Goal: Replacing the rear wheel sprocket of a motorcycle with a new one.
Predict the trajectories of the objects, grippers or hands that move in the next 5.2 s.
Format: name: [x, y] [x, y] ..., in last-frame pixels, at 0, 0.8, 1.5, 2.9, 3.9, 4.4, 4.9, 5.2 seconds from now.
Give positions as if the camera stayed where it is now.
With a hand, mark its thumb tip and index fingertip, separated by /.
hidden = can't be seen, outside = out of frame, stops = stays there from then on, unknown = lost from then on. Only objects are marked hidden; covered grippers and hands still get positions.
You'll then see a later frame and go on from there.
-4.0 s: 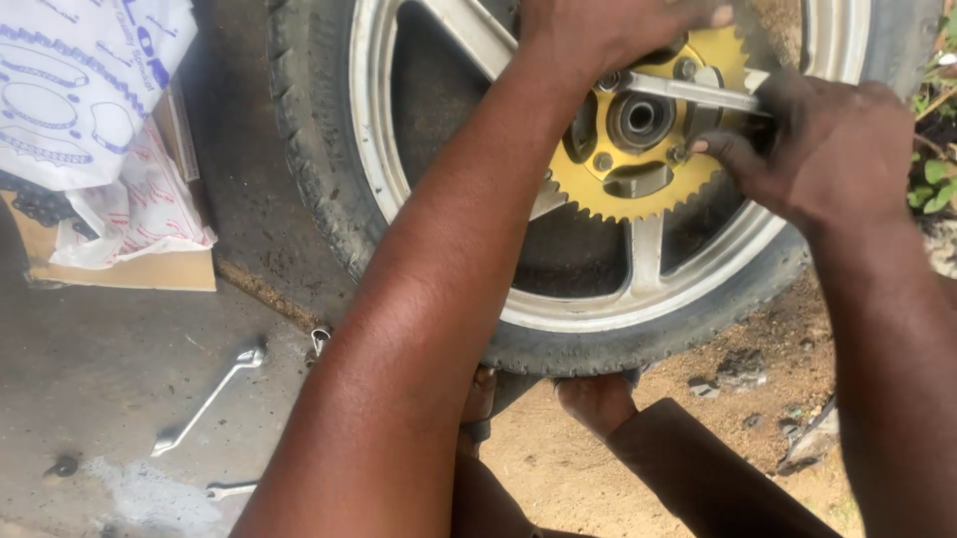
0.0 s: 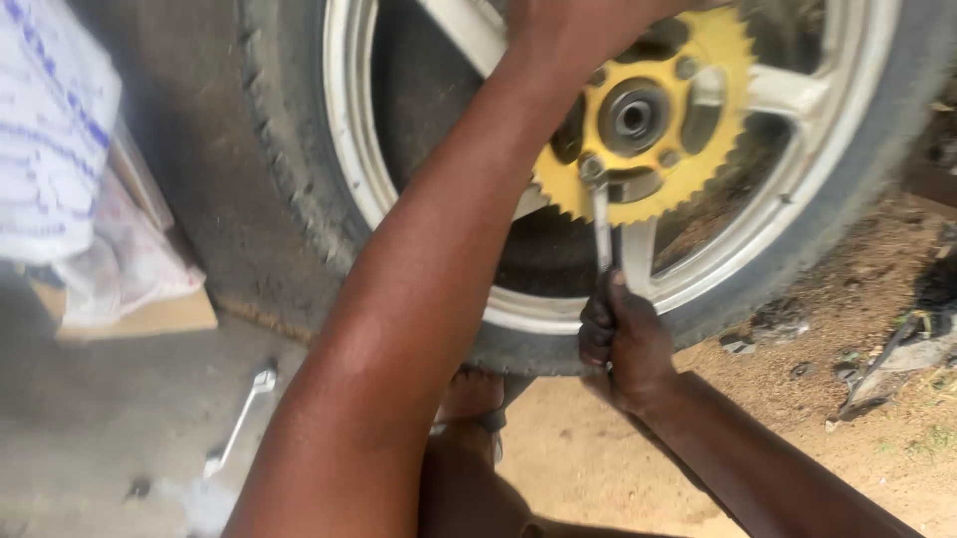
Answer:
long silver ring spanner: [601, 239] [787, 202] [785, 323] [307, 315] stops
small dirty frayed rag: hidden hidden hidden outside [408, 327] [483, 306] [439, 256] [413, 183]
right hand: [622, 278]/[610, 328] [754, 259]/[727, 283] [766, 318]/[748, 306] [692, 15]/outside [464, 311]/[414, 279] [483, 293]/[483, 263] [600, 388]/[579, 351] [599, 331]/[591, 299]

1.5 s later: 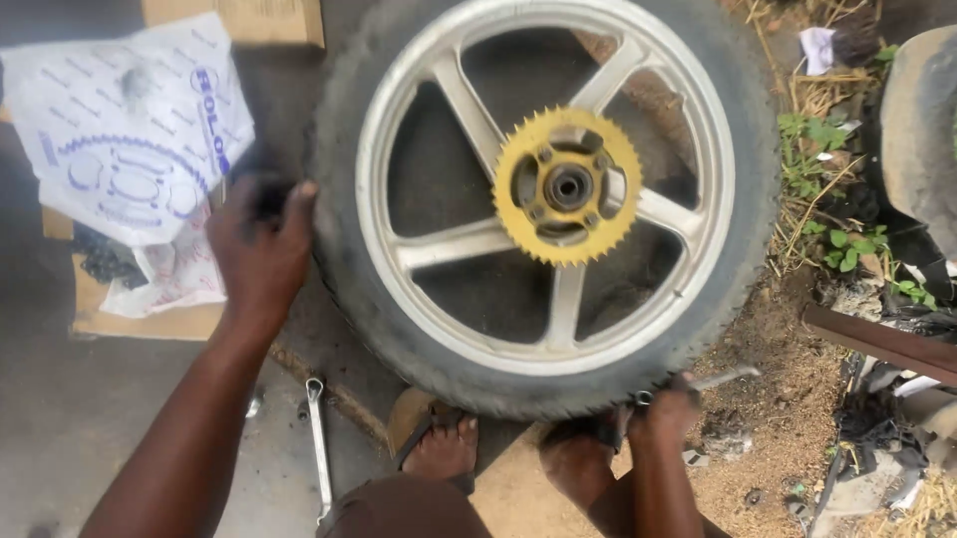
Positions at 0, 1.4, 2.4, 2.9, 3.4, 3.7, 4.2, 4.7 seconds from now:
long silver ring spanner: [700, 384] [281, 346] stops
small dirty frayed rag: hidden [523, 86] [362, 312] [427, 328] [398, 302] [384, 251] [399, 414] outside
left hand: [312, 193]/[296, 197] [428, 231]/[371, 170] [404, 238]/[358, 179] [402, 340]/[396, 297] [406, 351]/[406, 325] [417, 302]/[427, 279] [393, 434]/[386, 410] outside
right hand: [681, 378]/[667, 370] [546, 131]/[527, 80] [406, 302]/[371, 272] [430, 328]/[432, 304] [537, 431]/[517, 395] [529, 368]/[522, 342] [715, 457]/[717, 445] [795, 471]/[780, 460]

